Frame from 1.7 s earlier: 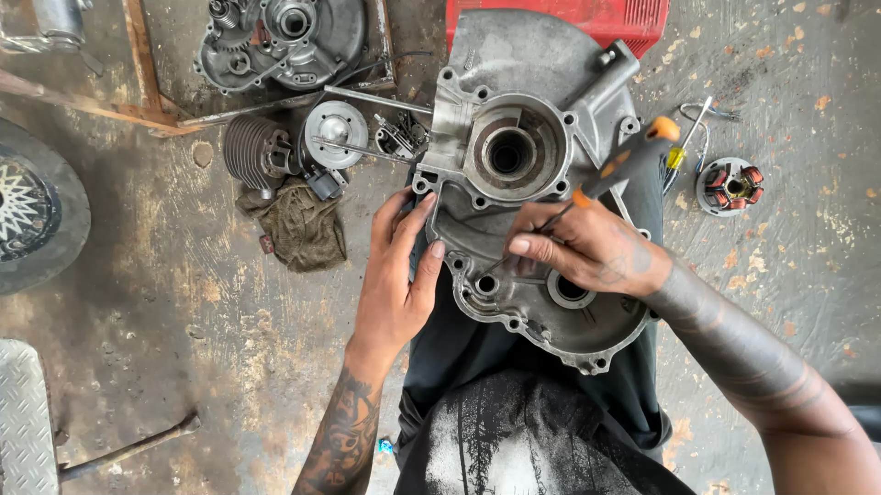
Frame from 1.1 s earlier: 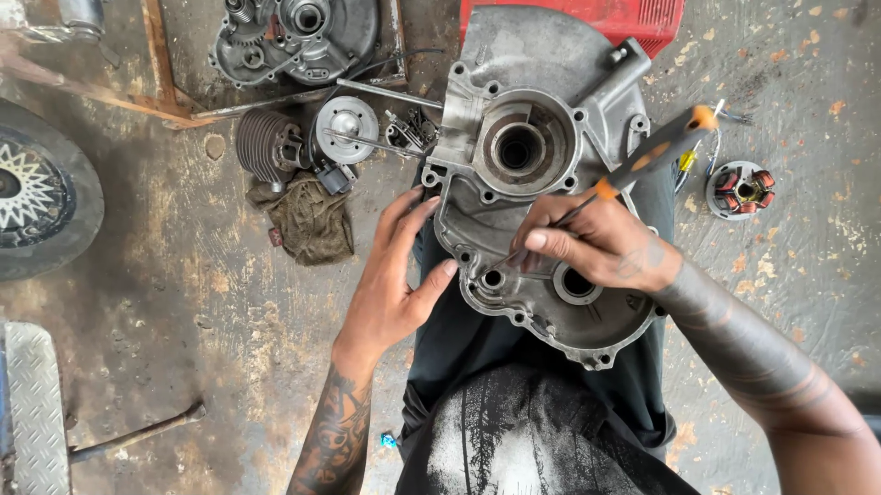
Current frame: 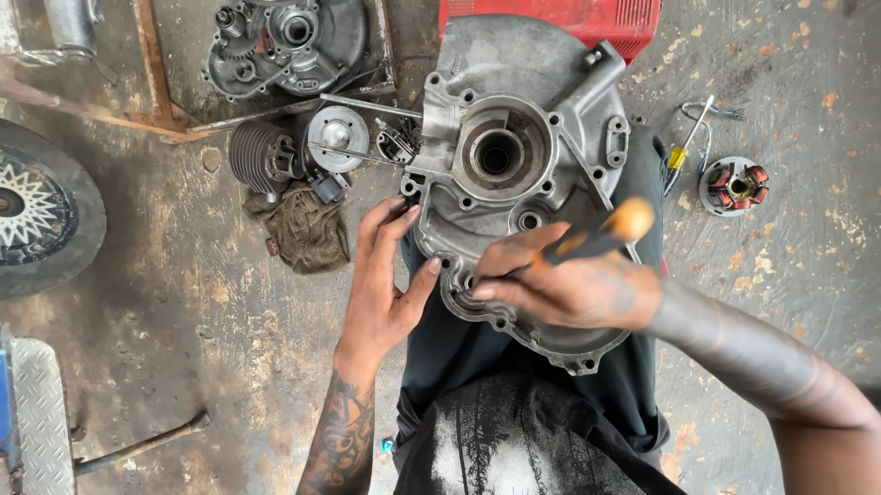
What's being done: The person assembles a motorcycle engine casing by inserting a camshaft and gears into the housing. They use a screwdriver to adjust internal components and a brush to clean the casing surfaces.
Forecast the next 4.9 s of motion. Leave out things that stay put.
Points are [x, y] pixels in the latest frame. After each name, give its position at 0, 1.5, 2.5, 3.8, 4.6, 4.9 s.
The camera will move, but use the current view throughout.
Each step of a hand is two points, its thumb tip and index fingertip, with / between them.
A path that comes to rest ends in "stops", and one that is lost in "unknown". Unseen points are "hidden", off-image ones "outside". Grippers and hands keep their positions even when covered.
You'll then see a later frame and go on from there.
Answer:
silver engine casing half with two long studs: [526, 188] [625, 167] [378, 185] [288, 147] [304, 146] [309, 139]
screwdriver with black and orange handle: [585, 243] [647, 218] stops
left hand: [439, 261]/[422, 208] [663, 192]/[685, 150] [404, 151]/[375, 108] [319, 156]/[285, 118] [331, 149]/[296, 113] [337, 141]/[298, 100]
right hand: [484, 293]/[483, 280] [689, 258]/[690, 258] [505, 280]/[507, 216] [512, 85]/[502, 73] [485, 99]/[486, 87] [490, 71]/[490, 81]

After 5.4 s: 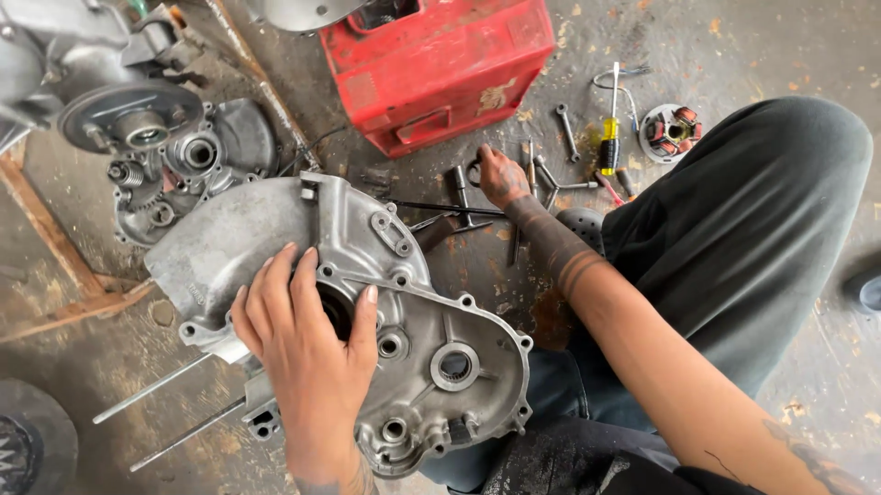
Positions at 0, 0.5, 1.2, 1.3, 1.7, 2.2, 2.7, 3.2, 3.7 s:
silver engine casing half with two long studs: [344, 316] [376, 302] [410, 296] [411, 297] [409, 295] [350, 334] [277, 388] [269, 377] [256, 360]
short dark metal sleeve: [476, 173] [506, 196] [519, 201] stops
left hand: [372, 289]/[314, 255] [408, 270]/[355, 231] [428, 276]/[391, 235] [427, 277]/[392, 236] [423, 282]/[388, 238] [380, 304]/[325, 276] [321, 371]/[271, 330] [281, 384]/[228, 346] [302, 367]/[251, 331]
right hand: [483, 164]/[481, 155] [501, 194]/[505, 182] [545, 133]/[540, 127] [549, 129]/[543, 123] [542, 116]/[542, 110] unknown

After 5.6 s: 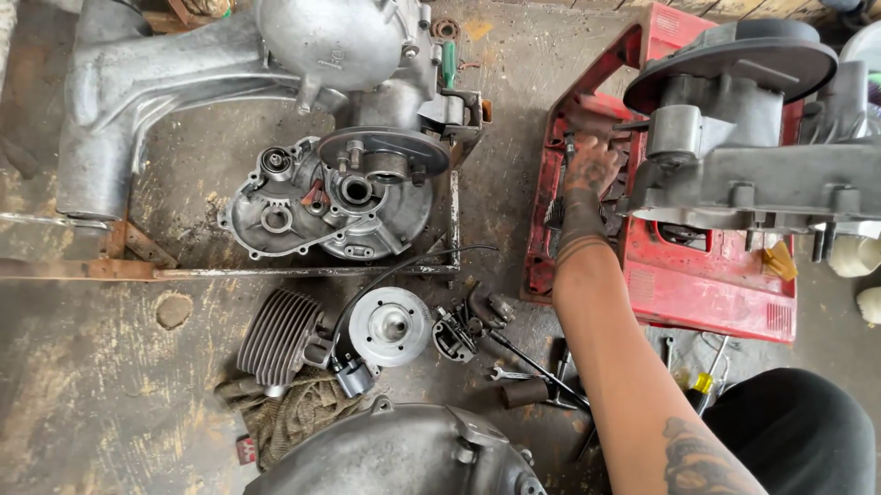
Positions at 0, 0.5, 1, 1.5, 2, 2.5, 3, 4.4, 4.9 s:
silver engine casing half with two long studs: hidden hidden [457, 490] outside outside outside outside outside outside
steel shaft with toothed sector gear: hidden hidden hidden [578, 376] [623, 342] [605, 343] [602, 341] [599, 341] [595, 337]
right hand: [578, 151]/[593, 148] [564, 131]/[565, 136] [530, 151]/[528, 145] [585, 373]/[581, 351] [635, 350]/[631, 336] [626, 349]/[621, 332] [610, 348]/[617, 333] [606, 347]/[614, 330] [591, 346]/[586, 331]

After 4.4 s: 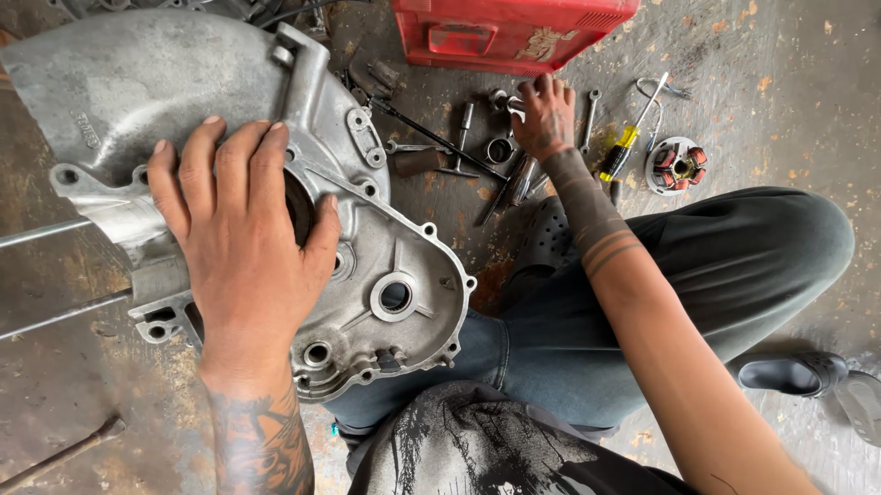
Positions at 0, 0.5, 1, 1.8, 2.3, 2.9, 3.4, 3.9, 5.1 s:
silver engine casing half with two long studs: [275, 206] [276, 209] [287, 211] [295, 223] [288, 234] [288, 238] [292, 231] [308, 213] [456, 170]
steel shaft with toothed sector gear: [509, 106] [499, 100] [522, 102] [522, 167] [475, 236] [372, 201] [354, 258] [442, 156] [697, 158]
left hand: [330, 195]/[281, 131] [329, 196]/[279, 128] [338, 186]/[285, 124] [336, 238]/[286, 181] [311, 250]/[304, 218] [391, 307]/[287, 184] [353, 268]/[301, 198] [344, 249]/[314, 198] [478, 203]/[456, 210]
right hand: [520, 113]/[525, 88] [496, 112]/[487, 94] [540, 108]/[539, 104] [553, 171]/[551, 149] [504, 256]/[491, 202] [450, 188]/[438, 159] [409, 276]/[372, 218] [432, 200]/[420, 145] [720, 157]/[673, 152]

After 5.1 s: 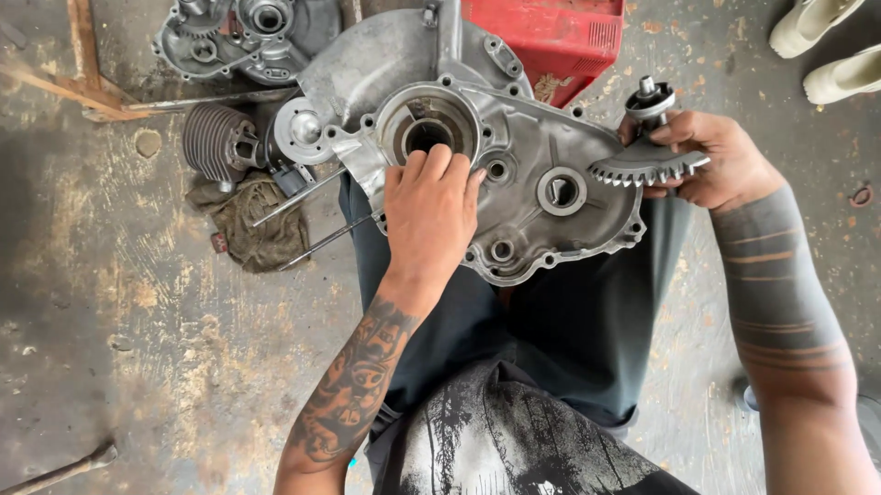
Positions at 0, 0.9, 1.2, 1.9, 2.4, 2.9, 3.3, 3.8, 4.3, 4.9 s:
silver engine casing half with two long studs: [461, 144] [484, 139] [484, 145] [493, 145] [500, 144] [499, 144] [495, 146] stops
steel shaft with toothed sector gear: [650, 140] [625, 154] [628, 159] [604, 201] [542, 225] [568, 244] [569, 233] [556, 243] [549, 243] [543, 243]
left hand: [479, 171]/[462, 176] [505, 169]/[491, 183] [506, 176]/[489, 184] [523, 206]/[553, 145] [545, 224]/[557, 164] [541, 217]/[554, 168] [549, 243]/[554, 169] [533, 219]/[549, 188] [527, 206]/[545, 197] [520, 199]/[543, 199]
right hand: [666, 137]/[631, 137] [639, 150]/[623, 139] [640, 160]/[625, 131] [610, 197]/[577, 195] [552, 223]/[544, 216] [557, 264]/[580, 214] [538, 260]/[606, 229] [530, 266]/[545, 231] [538, 283]/[543, 231] [530, 276]/[536, 227]

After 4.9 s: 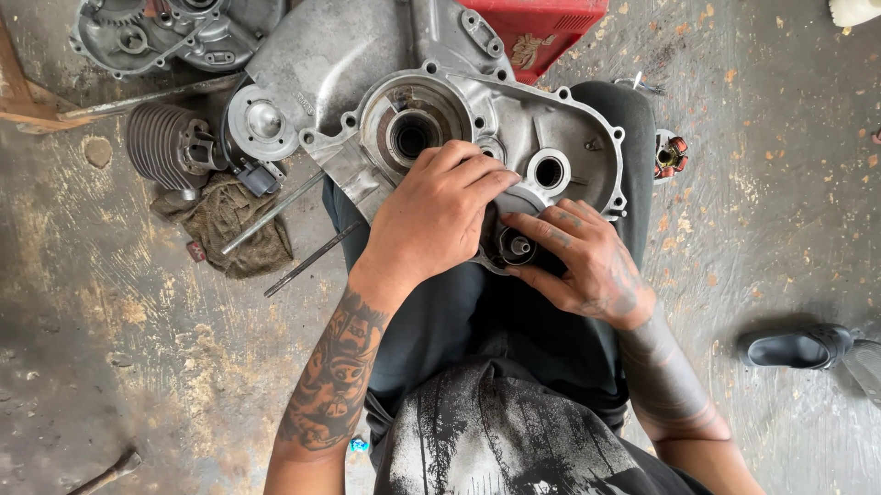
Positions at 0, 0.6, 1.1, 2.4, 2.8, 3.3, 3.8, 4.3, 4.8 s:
silver engine casing half with two long studs: [447, 133] [452, 129] [455, 130] [453, 131] [449, 133] [453, 131] [456, 122] [455, 116] [437, 124]
left hand: [485, 187]/[511, 184] [465, 175]/[512, 161] [469, 179]/[515, 170] [456, 166]/[507, 135] [454, 167]/[505, 136] [455, 165]/[504, 136] [497, 182]/[513, 152] [487, 184]/[499, 157] [455, 184]/[467, 146]
right hand: [505, 266]/[506, 214] [500, 270]/[521, 216] [512, 269]/[507, 222] [499, 276]/[513, 223] [499, 275]/[506, 227] [512, 270]/[497, 225] [636, 193]/[656, 150] [640, 151]/[641, 136] [574, 160]/[577, 147]

